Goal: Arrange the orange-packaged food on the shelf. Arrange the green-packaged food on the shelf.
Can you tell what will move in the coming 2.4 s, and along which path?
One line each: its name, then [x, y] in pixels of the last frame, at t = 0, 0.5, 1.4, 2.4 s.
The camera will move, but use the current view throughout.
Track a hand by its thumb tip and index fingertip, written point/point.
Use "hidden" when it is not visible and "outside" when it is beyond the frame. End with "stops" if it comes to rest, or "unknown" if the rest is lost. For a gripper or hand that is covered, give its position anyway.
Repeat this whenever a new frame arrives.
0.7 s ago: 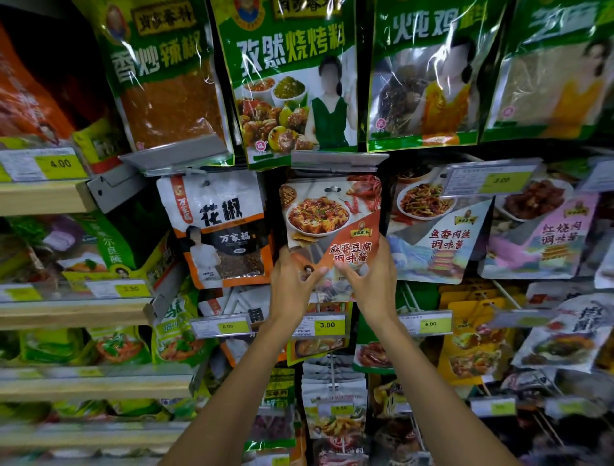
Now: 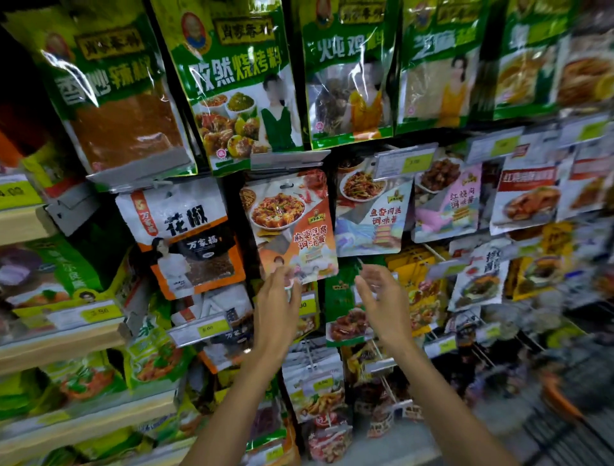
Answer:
green curry powder packet: [531, 56] [531, 56] [529, 51] [518, 53]
left hand: [298, 278]/[294, 267] [448, 213]/[450, 210] [519, 53]/[476, 39] [508, 58]/[469, 50]
right hand: [356, 278]/[360, 267] [535, 229]/[510, 237] [547, 45]/[543, 45] [539, 46]/[522, 51]

